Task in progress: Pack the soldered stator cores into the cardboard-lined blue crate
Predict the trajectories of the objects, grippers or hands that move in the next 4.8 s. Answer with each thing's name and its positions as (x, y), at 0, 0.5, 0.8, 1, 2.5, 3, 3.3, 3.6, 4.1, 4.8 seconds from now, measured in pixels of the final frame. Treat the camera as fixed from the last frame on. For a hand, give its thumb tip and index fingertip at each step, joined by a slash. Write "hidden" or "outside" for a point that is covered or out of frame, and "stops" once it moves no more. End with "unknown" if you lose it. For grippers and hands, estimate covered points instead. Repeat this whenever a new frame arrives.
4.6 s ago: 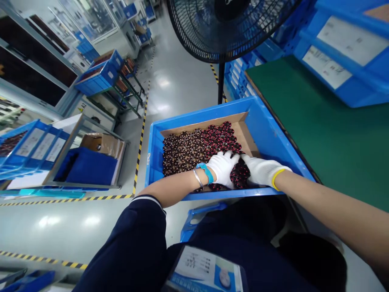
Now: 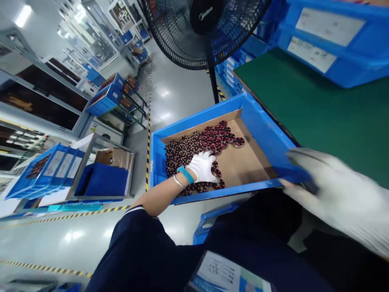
bunch of red-and-black stator cores: hidden hidden hidden (228, 161) (231, 155) (235, 156) (231, 155) (229, 151) (229, 151) (365, 175)
left hand: (217, 179)/(215, 159) (223, 183)/(218, 172) (226, 182)/(220, 176) (238, 171)/(230, 167) (233, 172)/(222, 141) (236, 173)/(225, 142) (228, 167)/(224, 141) (227, 161)/(223, 142) (225, 159)/(223, 147) unknown
right hand: (285, 177)/(284, 152) (230, 152)/(225, 140) (232, 155)/(225, 141) (230, 147)/(228, 135) unknown

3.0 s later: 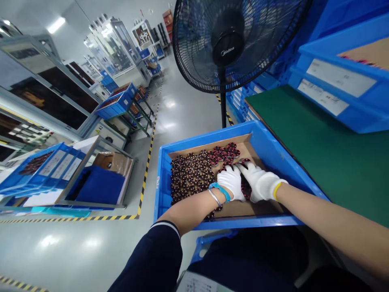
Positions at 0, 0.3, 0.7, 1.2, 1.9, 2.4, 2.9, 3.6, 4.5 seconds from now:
bunch of red-and-black stator cores: (244, 182) (240, 180) (238, 176) (237, 176) outside outside hidden hidden hidden
left hand: (245, 201)/(234, 166) (236, 193)/(233, 165) (235, 186)/(232, 165) (234, 184)/(231, 170) unknown
right hand: (250, 198)/(234, 165) (251, 197)/(235, 167) (248, 197)/(237, 169) (244, 195)/(238, 173) outside outside unknown

